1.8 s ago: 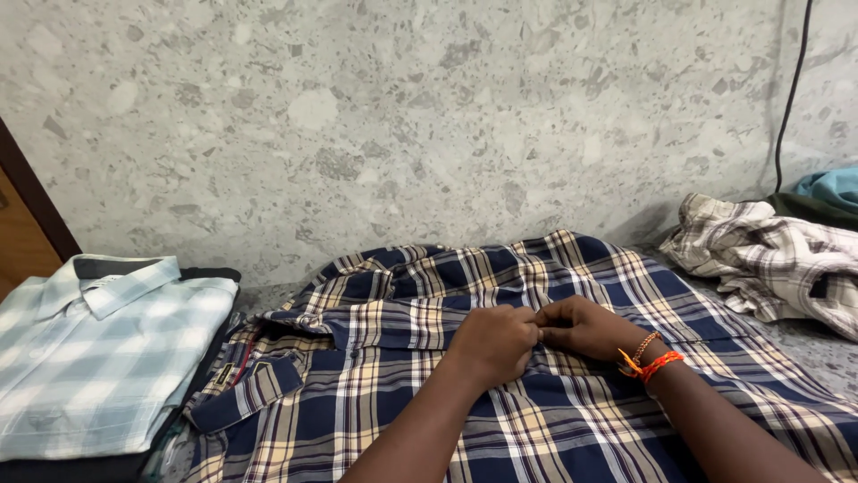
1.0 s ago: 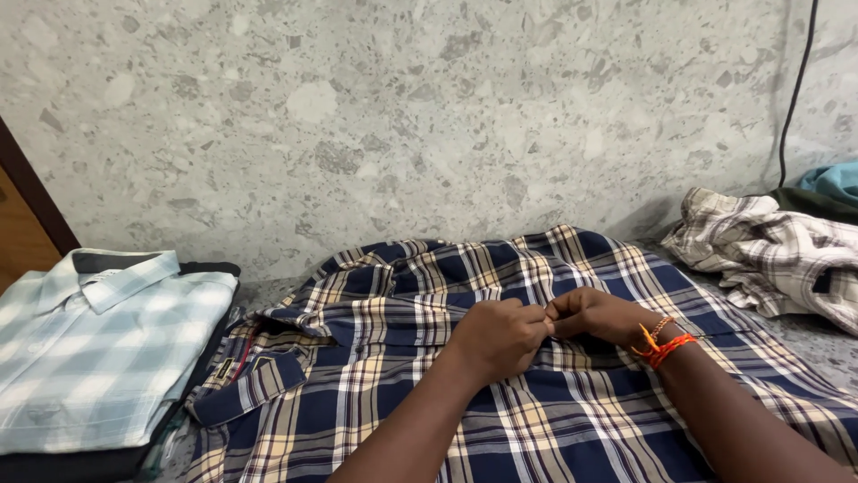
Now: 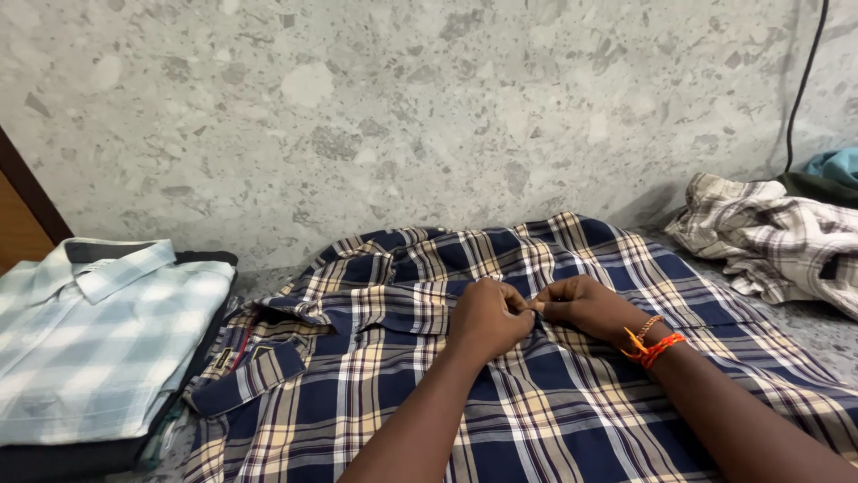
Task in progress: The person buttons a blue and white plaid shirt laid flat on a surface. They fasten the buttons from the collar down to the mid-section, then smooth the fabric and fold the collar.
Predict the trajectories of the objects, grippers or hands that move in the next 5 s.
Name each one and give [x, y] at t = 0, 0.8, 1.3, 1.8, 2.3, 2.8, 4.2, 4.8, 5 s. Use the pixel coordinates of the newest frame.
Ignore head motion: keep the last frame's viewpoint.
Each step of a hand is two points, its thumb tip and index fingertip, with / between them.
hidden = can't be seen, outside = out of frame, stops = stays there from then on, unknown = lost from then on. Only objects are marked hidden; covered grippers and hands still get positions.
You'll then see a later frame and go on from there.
navy plaid shirt: [509, 354] [508, 354] [498, 352] [500, 353] [501, 354] [502, 354] [499, 352] [493, 346] [496, 344]
left hand: [532, 317]/[524, 315] [532, 321]/[521, 322] [504, 332]/[503, 319] [476, 335]/[488, 323] [474, 332]/[488, 324] [477, 335]/[488, 325] [458, 337]/[454, 310] [457, 348]/[452, 312] [556, 344]/[556, 309]
right hand: [536, 308]/[533, 318] [535, 318]/[540, 318] [540, 341]/[535, 323] [553, 348]/[531, 337] [550, 349]/[530, 334] [549, 350]/[530, 336] [570, 367]/[554, 321] [571, 365]/[560, 299] [574, 367]/[561, 299]

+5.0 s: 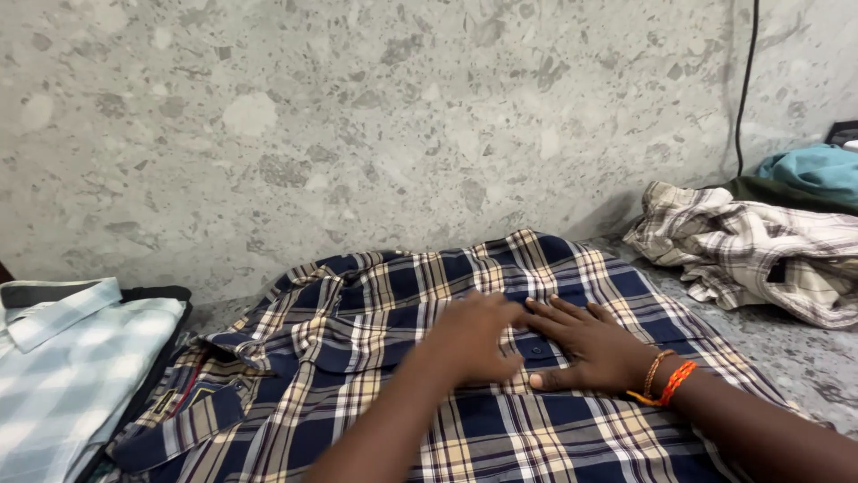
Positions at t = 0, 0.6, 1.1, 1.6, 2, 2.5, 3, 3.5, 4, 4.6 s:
left hand: [514, 364]/[514, 327] [523, 350]/[522, 343] [533, 358]/[528, 352] [533, 350]/[533, 345] [531, 344]/[527, 339] [535, 344]/[534, 336] [535, 339]/[529, 335] [532, 333]/[525, 332] [516, 345]/[515, 335] [480, 370]/[500, 362]
right hand: [535, 387]/[522, 316] [525, 371]/[528, 311] [545, 351]/[539, 312] [551, 346]/[543, 328] [543, 328]/[538, 335] [543, 330]/[538, 337] [541, 329]/[550, 341] [543, 339]/[542, 342] [544, 352]/[546, 340] [587, 361]/[586, 310]

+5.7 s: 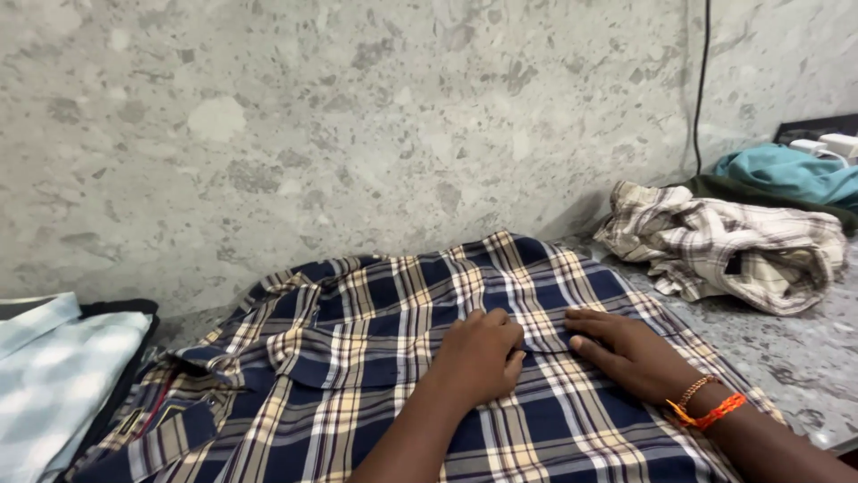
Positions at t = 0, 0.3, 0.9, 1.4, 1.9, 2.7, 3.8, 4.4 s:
left hand: [520, 362]/[512, 352] [573, 366]/[567, 347] [573, 333]/[566, 335] [575, 337]/[576, 330] [570, 340]/[568, 335] [567, 345]/[567, 335] [562, 348]/[546, 337] [340, 382]/[299, 305]
right hand: [575, 344]/[566, 325] [584, 343]/[580, 336] [588, 318]/[575, 330] [585, 325]/[578, 333] [582, 330]/[578, 334] [585, 338]/[577, 331] [580, 358]/[577, 339] [598, 378]/[582, 339]

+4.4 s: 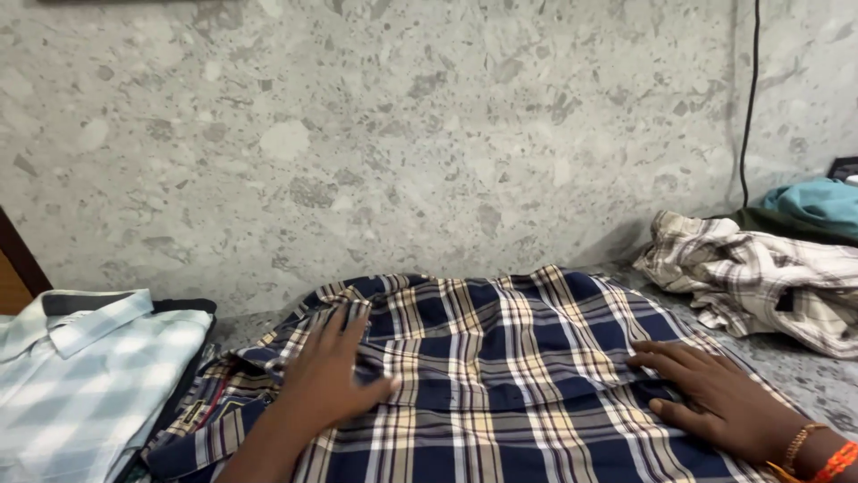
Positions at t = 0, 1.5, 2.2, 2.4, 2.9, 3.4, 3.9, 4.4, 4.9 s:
navy plaid shirt: [483, 389] [460, 391] [457, 401] [468, 399] [460, 400] stops
left hand: [397, 382]/[361, 308] [397, 305]/[390, 291] [325, 329]/[292, 291] [323, 333]/[287, 286] [329, 325]/[292, 301] [305, 306]/[269, 334] [328, 323]/[304, 330] [338, 336]/[309, 310] [418, 357]/[384, 329]
right hand: [650, 403]/[633, 363] [453, 241]/[443, 228] [510, 338]/[515, 326] [541, 312]/[551, 302] [544, 317]/[558, 296] [516, 362]/[524, 312] [496, 384]/[503, 331] [505, 373]/[514, 327] [486, 361]/[496, 336]

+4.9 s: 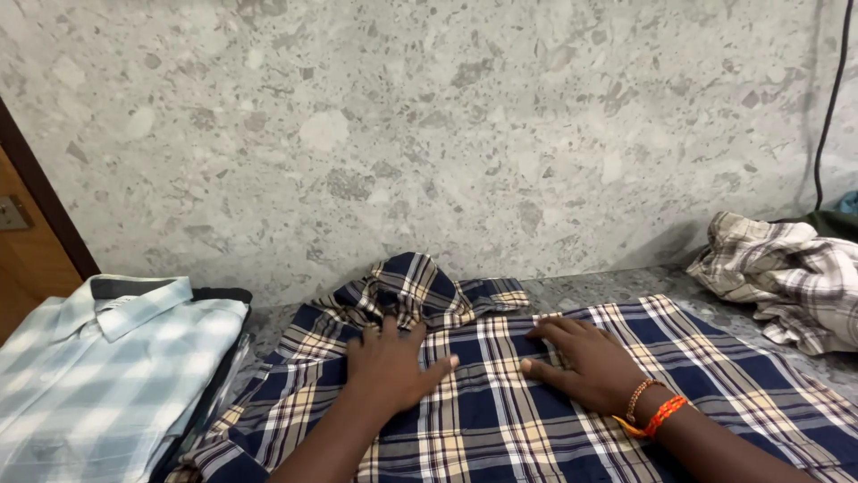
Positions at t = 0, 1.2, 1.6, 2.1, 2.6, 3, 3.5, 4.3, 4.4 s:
left hand: [454, 359]/[417, 327] [502, 390]/[485, 372] [493, 407]/[484, 354] [456, 359]/[413, 319] [385, 340]/[344, 316] [378, 334]/[338, 307] [441, 371]/[396, 320] [422, 359]/[385, 318] [424, 362]/[381, 321]
right hand: [525, 364]/[533, 338] [529, 435]/[569, 418] [503, 459]/[493, 396] [512, 432]/[501, 358] [505, 420]/[483, 338] [495, 398]/[474, 326] [475, 429]/[453, 350] [458, 376]/[464, 330] [480, 354]/[491, 313]

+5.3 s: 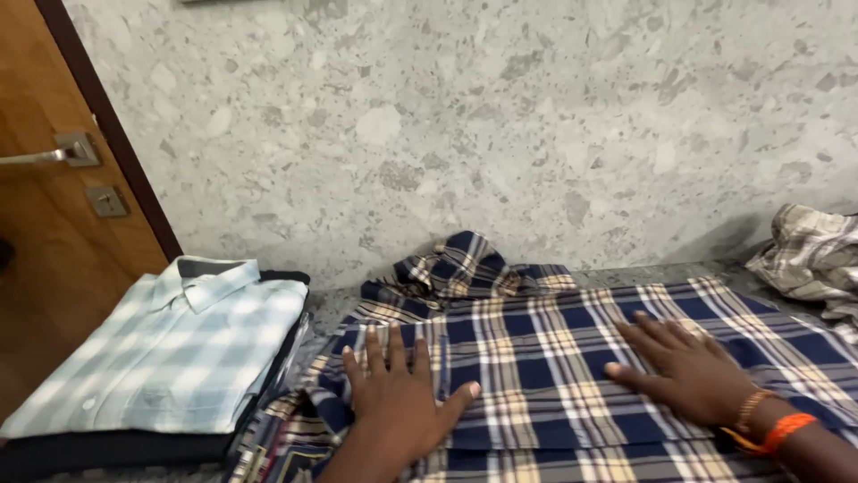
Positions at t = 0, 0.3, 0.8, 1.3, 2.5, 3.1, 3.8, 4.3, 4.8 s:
navy plaid shirt: [543, 397] [540, 392] [543, 397] [547, 388] [541, 396] [541, 362] [545, 368] stops
left hand: [476, 390]/[426, 341] [455, 397]/[414, 341] [459, 433]/[421, 343] [514, 407]/[480, 354] [427, 324]/[388, 296] [460, 290]/[437, 267] [438, 296]/[414, 249] [441, 303]/[427, 288] [458, 306]/[419, 262]
right hand: [607, 376]/[607, 321] [531, 416]/[531, 347] [662, 406]/[669, 345] [595, 406]/[598, 346] [698, 330]/[721, 296] [538, 276]/[554, 259] [485, 282]/[475, 275] [611, 311]/[611, 288] [671, 290]/[675, 278]

